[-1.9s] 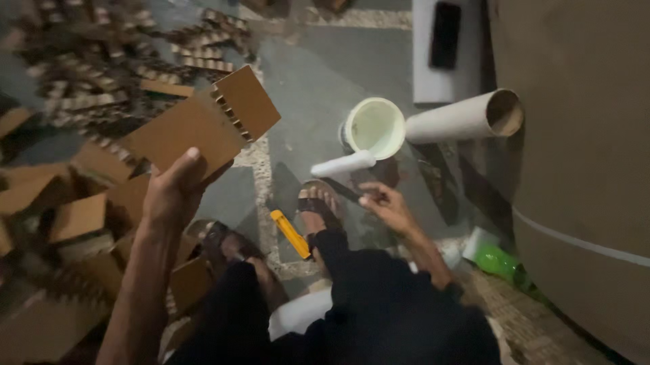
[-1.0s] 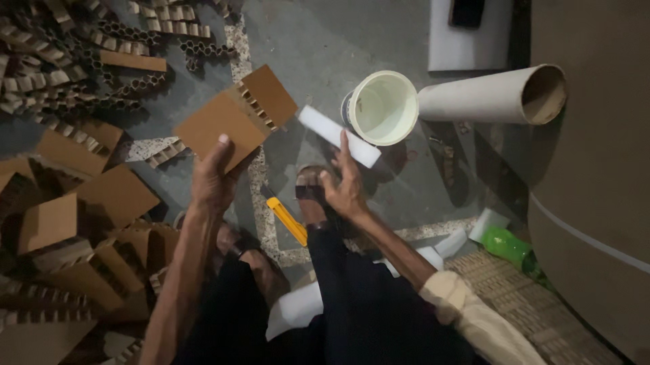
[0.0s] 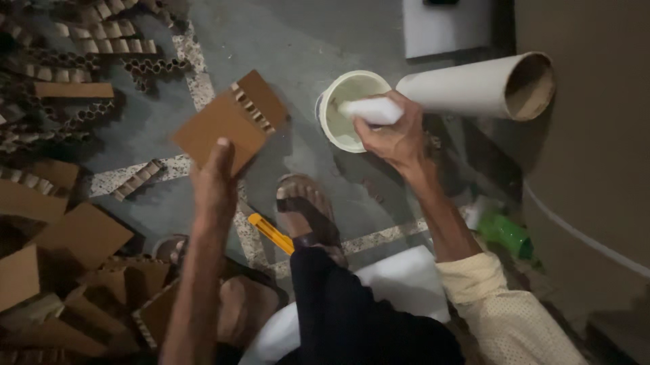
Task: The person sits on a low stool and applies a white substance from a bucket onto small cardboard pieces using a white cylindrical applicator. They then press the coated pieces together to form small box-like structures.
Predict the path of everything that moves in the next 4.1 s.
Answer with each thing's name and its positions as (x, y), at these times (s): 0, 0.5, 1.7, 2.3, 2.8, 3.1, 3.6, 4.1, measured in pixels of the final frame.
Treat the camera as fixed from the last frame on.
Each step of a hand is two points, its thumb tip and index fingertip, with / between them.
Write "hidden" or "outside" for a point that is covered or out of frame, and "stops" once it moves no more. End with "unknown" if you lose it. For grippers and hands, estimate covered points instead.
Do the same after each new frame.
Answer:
white foam applicator stick: (372, 111) (355, 124) (363, 105) (411, 114) (381, 133) (379, 132) (364, 143) (306, 114)
notched honeycomb cardboard piece: (231, 124) (251, 134) (256, 131) (246, 131) (255, 133) (253, 136) (250, 133) (236, 148)
small white plastic bucket: (353, 111) (353, 111) (345, 107) (336, 123) (335, 131) stops
left hand: (226, 142)/(215, 128) (238, 156)/(240, 143) (247, 160)/(248, 148) (234, 166)/(239, 147) (240, 166)/(246, 159) (241, 165)/(247, 149) (237, 175)/(246, 147) (224, 172)/(222, 143)
right hand: (356, 117)/(364, 102) (358, 125)/(347, 112) (357, 120)/(372, 111) (410, 115)/(403, 116) (380, 131)/(380, 125) (370, 136)/(371, 139) (335, 154)/(342, 136) (269, 129)/(261, 114)

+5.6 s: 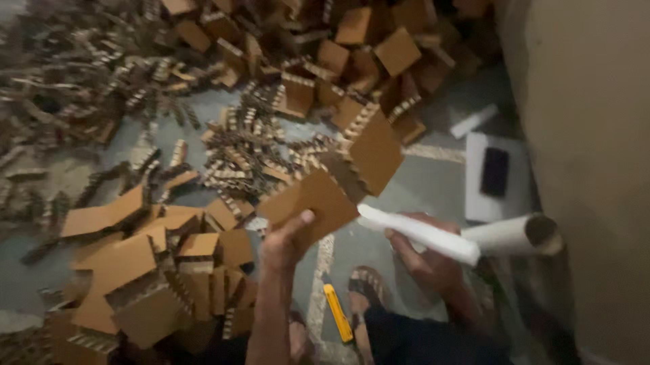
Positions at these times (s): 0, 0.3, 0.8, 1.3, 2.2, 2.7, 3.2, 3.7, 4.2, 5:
white foam applicator stick: (418, 233) (466, 242) (420, 240) (414, 196) (415, 192) (435, 242) (446, 242) (465, 258) (467, 265) (472, 271)
notched honeycomb cardboard piece: (333, 180) (334, 179) (343, 186) (350, 195) (341, 192) (333, 192) (343, 202) (328, 204) (328, 204) (338, 202)
left hand: (307, 217)/(308, 193) (307, 210)/(311, 187) (338, 207)/(326, 194) (354, 214)/(331, 203) (344, 212)/(340, 195) (326, 205)/(326, 189) (332, 210)/(335, 196) (319, 213)/(319, 200) (319, 213)/(315, 200) (312, 211)/(276, 209)
right hand: (393, 234)/(396, 223) (421, 241)/(423, 232) (385, 228)/(381, 230) (380, 186)/(379, 186) (379, 193)/(389, 181) (403, 244)/(407, 238) (418, 243)/(428, 239) (442, 259)/(461, 248) (444, 266)/(468, 257) (447, 270)/(465, 261)

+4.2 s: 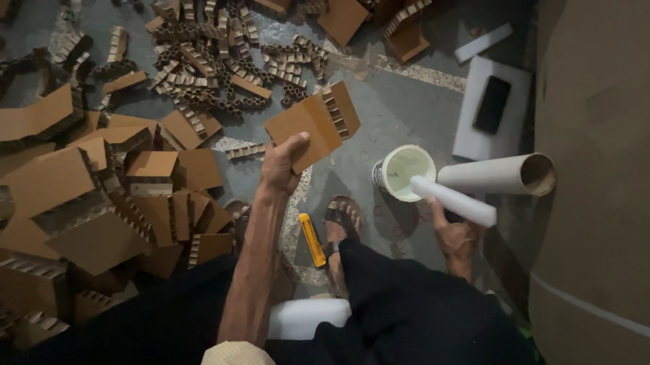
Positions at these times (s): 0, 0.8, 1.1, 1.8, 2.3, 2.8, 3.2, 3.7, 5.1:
white foam applicator stick: (453, 201) (456, 206) (446, 202) (440, 190) (410, 166) (417, 166) (423, 166) hidden (417, 180)
notched honeycomb cardboard piece: (313, 126) (327, 124) (335, 118) stops
notched honeycomb cardboard piece: (151, 175) (151, 175) (151, 175) (106, 172) (234, 167) (294, 167) (309, 193) (309, 193) (371, 129)
left hand: (302, 136)/(299, 120) (294, 134)/(252, 128) (209, 153)/(163, 137) (158, 170)/(130, 153) (283, 154)/(277, 130) (290, 167)/(283, 169) (285, 199)/(273, 194) (288, 190)/(282, 186) (299, 143)/(314, 131)
right hand: (430, 201)/(455, 192) (431, 205)/(449, 196) (421, 203)/(446, 189) (400, 195)/(417, 183) (326, 186)/(339, 174) (321, 193)/(331, 182) (328, 183)/(337, 173) (356, 170)/(363, 163) (420, 186)/(421, 179)

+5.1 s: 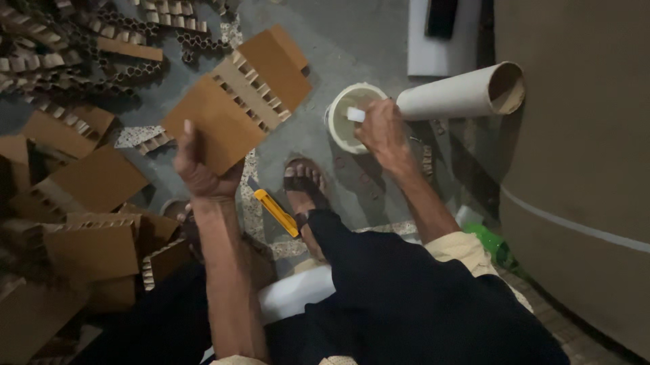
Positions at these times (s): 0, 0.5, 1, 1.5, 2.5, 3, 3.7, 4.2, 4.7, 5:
white foam applicator stick: (356, 115) (395, 108) (409, 97) (409, 107) (383, 109) (343, 105) (356, 128) (342, 85) (374, 141) (343, 149)
notched honeycomb cardboard piece: (236, 109) (238, 104) (253, 110) (264, 118) (261, 117) (246, 119) (241, 112) (266, 126) (246, 105) (250, 105)
small white plastic bucket: (359, 119) (345, 92) stops
left hand: (186, 124)/(205, 98) (219, 132)/(222, 106) (223, 140)/(233, 115) (251, 147)/(253, 124) (251, 150)/(255, 121) (241, 150)/(246, 125) (230, 149)/(233, 111) (248, 157)/(252, 121) (227, 144)/(227, 111) (249, 132)/(245, 104)
right hand: (361, 121)/(361, 112) (389, 117)/(401, 102) (400, 103)/(400, 100) (401, 114)/(396, 107) (352, 124)/(347, 111) (319, 115)/(322, 108) (328, 138)/(324, 127) (317, 89)/(307, 82) (336, 155)/(346, 137) (306, 152)/(308, 139)

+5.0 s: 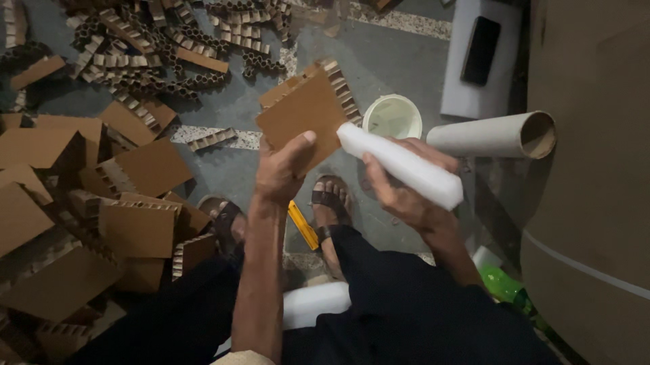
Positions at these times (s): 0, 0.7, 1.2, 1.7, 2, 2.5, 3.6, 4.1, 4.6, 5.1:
white foam applicator stick: (400, 164) (384, 105) (395, 165) (389, 133) (410, 164) (429, 143) (396, 120) (398, 125) (420, 127) (430, 123)
notched honeycomb cardboard piece: (308, 117) (318, 128) (307, 122) (297, 122) (244, 101) (258, 66) stops
notched honeycomb cardboard piece: (41, 153) (41, 153) (41, 153) (41, 153) (41, 153) (41, 153) (56, 147) (132, 113) (252, 118) (206, 105)
small white plastic bucket: (392, 121) (392, 121) (392, 121) (392, 121) (392, 121) (392, 121) (388, 127) (382, 139) (363, 141) (382, 131)
left hand: (311, 138)/(311, 113) (328, 142)/(327, 131) (319, 137)/(321, 131) (312, 137)/(315, 123) (251, 99)/(243, 82) (194, 168)/(126, 157) (151, 157)/(118, 136) (103, 114)/(92, 109) (253, 151)/(239, 102) (161, 110)/(177, 86)
right hand: (364, 163)/(371, 150) (353, 105)/(353, 93) (369, 169)/(371, 156) (364, 142)/(363, 136) (377, 172)/(386, 161) (405, 146)/(420, 136) (390, 129)/(394, 115) (390, 137)/(397, 123) (413, 134)/(419, 132) (423, 126)/(425, 126)

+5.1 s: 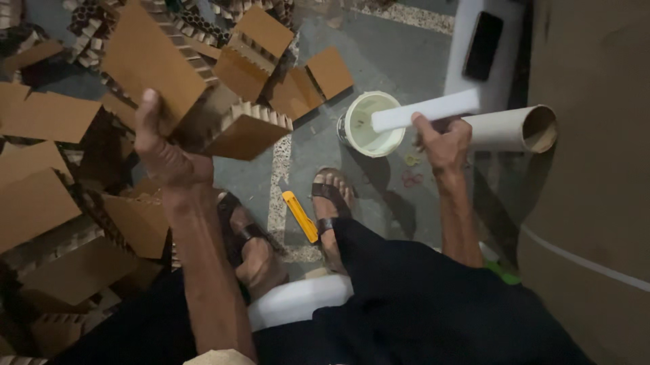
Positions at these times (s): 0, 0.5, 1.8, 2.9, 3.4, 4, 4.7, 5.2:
white foam applicator stick: (426, 111) (414, 116) (391, 131) (406, 133) (448, 170) (380, 100) (394, 160) (378, 118)
notched honeycomb cardboard piece: (193, 89) (241, 103) (311, 114) (312, 121) (291, 96) (291, 122) (294, 104) (302, 116)
left hand: (144, 94)/(162, 70) (211, 106)/(203, 88) (297, 151)/(310, 131) (306, 166)/(315, 142) (271, 153)/(276, 130) (292, 162)/(302, 130) (303, 129)/(301, 124) (316, 138)/(300, 125)
right hand: (418, 114)/(420, 114) (417, 115)/(412, 119) (371, 145)/(361, 134) (371, 135)/(376, 125) (398, 161)/(407, 153) (345, 111)/(344, 101) (357, 154)/(361, 136) (344, 108)/(344, 107)

